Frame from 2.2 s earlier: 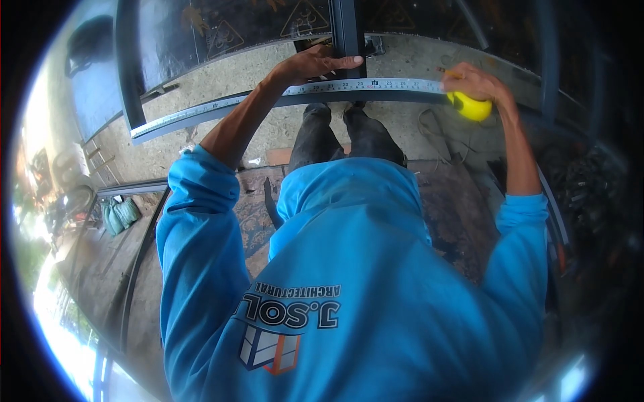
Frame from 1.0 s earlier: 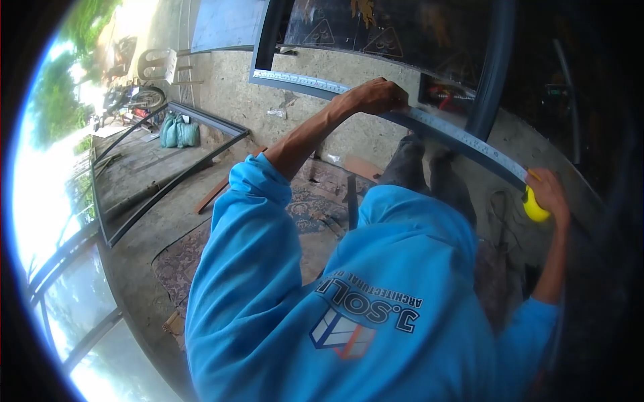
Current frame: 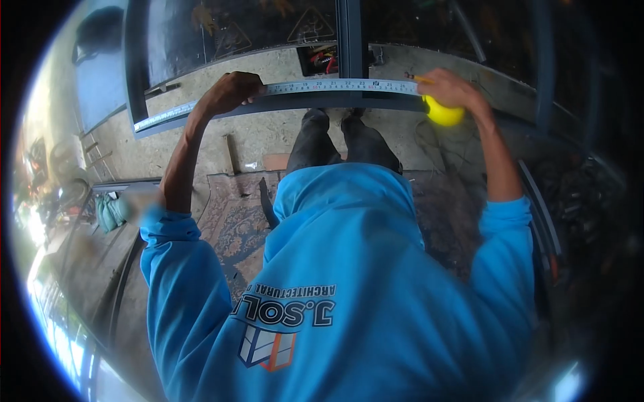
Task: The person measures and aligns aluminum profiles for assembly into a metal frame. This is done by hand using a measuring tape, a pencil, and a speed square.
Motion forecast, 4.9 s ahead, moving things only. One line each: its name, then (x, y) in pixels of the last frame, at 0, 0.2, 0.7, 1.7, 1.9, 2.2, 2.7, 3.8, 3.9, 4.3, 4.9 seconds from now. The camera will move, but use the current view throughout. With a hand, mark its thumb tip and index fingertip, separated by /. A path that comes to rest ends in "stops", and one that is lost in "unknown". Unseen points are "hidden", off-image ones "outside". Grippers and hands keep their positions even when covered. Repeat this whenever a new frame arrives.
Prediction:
yellow tape measure: (444, 111) (443, 111) (443, 111) (442, 112) (443, 111) (443, 112) (444, 113) (443, 124) stops
yellow pencil: (421, 78) (419, 78) (420, 78) (416, 79) (417, 79) (417, 79) (419, 82) (415, 93) stops
left hand: (261, 85)/(261, 91) (260, 84)/(259, 93) (307, 66)/(301, 75) (341, 76)/(340, 76) (340, 74)/(339, 74) (341, 76)/(340, 74) (276, 88)/(273, 89) (247, 101)/(243, 103) (246, 101)/(244, 103) (243, 101)/(242, 103) (346, 78)/(332, 75)
right hand: (422, 89)/(426, 88) (417, 89)/(420, 89) (419, 90)/(423, 91) (418, 89)/(422, 88) (418, 89)/(422, 87) (419, 89)/(422, 89) (419, 92)/(424, 92) (420, 102)/(426, 103) stops

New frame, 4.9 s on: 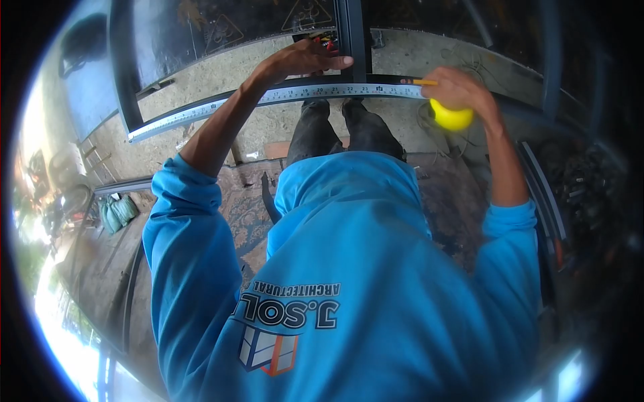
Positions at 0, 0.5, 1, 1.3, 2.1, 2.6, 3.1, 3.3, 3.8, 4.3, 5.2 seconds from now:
yellow tape measure: (452, 115) (451, 115) (451, 114) (451, 114) (451, 114) (451, 114) (491, 111) (500, 106) (508, 32) (517, 28) (517, 28)
yellow pencil: (421, 81) (420, 81) (420, 81) (421, 81) (421, 80) (422, 81) (472, 65) (496, 59) (520, 13) (445, 101) (391, 105)
dark gray aluminum crossbar profile: (351, 33) (358, 34) (358, 35) (357, 36) (357, 35) (356, 33) (356, 16) (356, 16) outside (354, 28) (358, 71)
left hand: (348, 67)/(332, 63) (360, 79)/(355, 61) (360, 80)/(354, 60) (358, 78)/(353, 60) (361, 79)/(354, 60) (360, 76)/(355, 59) (267, 79)/(261, 66) outside (353, 56)/(315, 38) (361, 81)/(340, 54) (361, 78)/(347, 63)
right hand: (425, 91)/(428, 91) (426, 91)/(430, 91) (427, 90)/(431, 91) (426, 88)/(430, 88) (426, 89)/(431, 90) (426, 90)/(432, 90) (468, 93)/(467, 92) (481, 71)/(466, 58) (519, 11)/(519, 16) (421, 92)/(414, 87) (364, 95)/(365, 94)

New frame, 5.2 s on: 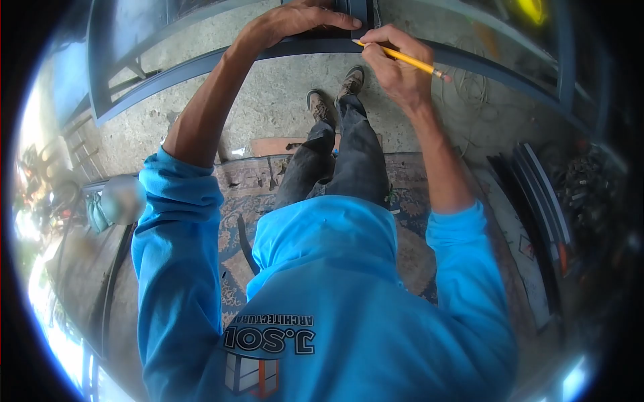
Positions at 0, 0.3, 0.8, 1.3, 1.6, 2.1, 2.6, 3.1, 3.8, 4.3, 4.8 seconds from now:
yellow pencil: (402, 58) (402, 59) (401, 59) (452, 55) outside (534, 15) (359, 164) (355, 148) (385, 97) (368, 96) (379, 87)
metal combination square: outside outside outside outside outside outside (332, 81) (335, 75) stops
dark gray aluminum crossbar profile: (358, 12) (359, 12) (359, 11) outside outside outside (370, 4) stops
left hand: (362, 22)/(344, 15) (360, 24)/(338, 15) (354, 34)/(335, 17) (358, 30)/(339, 13) (373, 18)/(351, 11) (349, 5)/(348, 15) (299, 101)/(314, 42) (299, 85)/(344, 48) stops
right hand: (366, 45)/(367, 44) (365, 45)/(366, 45) (367, 45)/(366, 43) (435, 32)/(420, 42) outside (514, 21)/(520, 22) (341, 169)/(347, 155) (338, 149)/(341, 141) (371, 76)/(376, 63) (354, 78)/(362, 60) (361, 68)/(366, 52)

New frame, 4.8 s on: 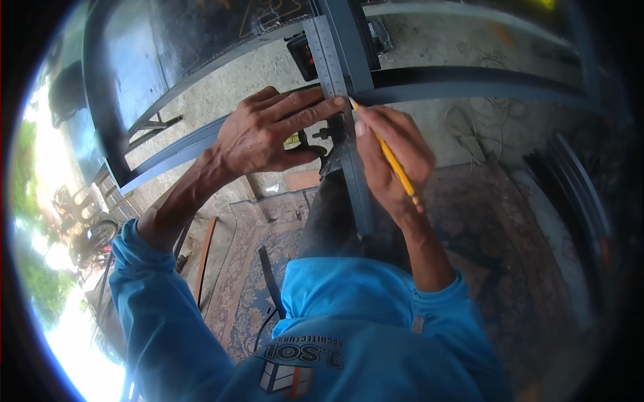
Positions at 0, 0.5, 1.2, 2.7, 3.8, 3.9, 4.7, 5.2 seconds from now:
yellow pencil: (387, 154) (421, 216) outside (373, 24) hidden hidden (400, 19) (373, 30)
metal combination square: (339, 128) (343, 132) outside hidden hidden hidden hidden hidden
dark gray aluminum crossbar profile: (354, 42) (354, 42) (354, 42) outside outside outside outside (332, 12)
left hand: (305, 151)/(340, 103) (310, 149)/(342, 104) outside (339, 77)/(334, 54) unknown
right hand: (363, 131)/(364, 113) (379, 189)/(379, 186) outside (387, 25)/(396, 30) unknown

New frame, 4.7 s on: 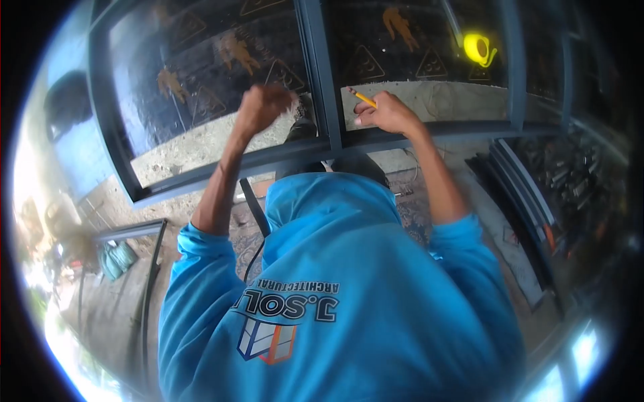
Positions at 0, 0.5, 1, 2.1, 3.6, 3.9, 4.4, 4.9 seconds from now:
yellow pencil: (364, 98) (346, 103) (347, 102) (379, 157) (432, 183) (360, 208) (359, 206) (363, 200)
metal combination square: (451, 18) hidden hidden hidden (428, 140) (334, 165) stops
dark gray aluminum crossbar profile: (321, 70) (322, 89) (323, 91) (328, 93) stops
left hand: (291, 91)/(290, 92) (322, 132)/(318, 121) (321, 133)/(318, 122) (337, 159)/(330, 142) (317, 198)/(305, 173) (317, 191)/(338, 169) (310, 180)/(335, 155) (312, 175)/(335, 150)
right hand: (356, 113)/(360, 109) (351, 126)/(357, 125) (352, 124)/(354, 125) (364, 153)/(357, 150) (407, 181)/(409, 176) (344, 208)/(346, 205) (342, 205)/(345, 204) (350, 196)/(348, 196)

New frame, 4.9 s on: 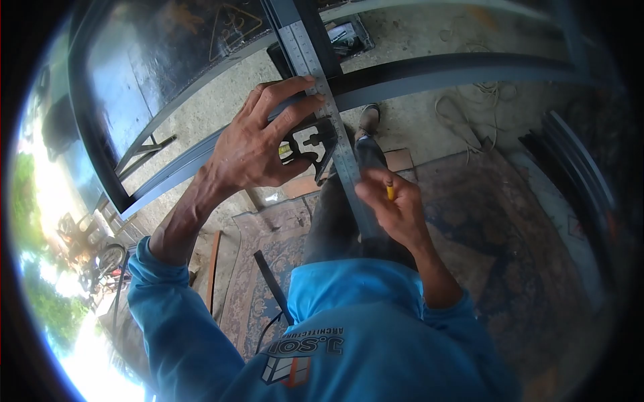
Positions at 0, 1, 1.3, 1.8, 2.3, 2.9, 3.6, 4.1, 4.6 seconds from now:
yellow pencil: (390, 191) (384, 164) (387, 160) (378, 189) (580, 215) (596, 150) (607, 136) hidden hidden
metal combination square: (330, 131) (332, 130) (330, 129) (328, 143) (588, 170) (589, 107) (587, 83) hidden hidden
left hand: (298, 155)/(320, 102) (296, 150)/(320, 102) (296, 149)/(320, 102) (299, 154)/(317, 107) (373, 218)/(370, 209) (599, 107)/(604, 82) unknown
right hand: (366, 184)/(365, 185) (358, 143)/(361, 128) (355, 138)/(359, 122) (357, 193)/(349, 199) (580, 201)/(570, 190) (598, 137)/(587, 128) (602, 115)/(593, 109) unknown

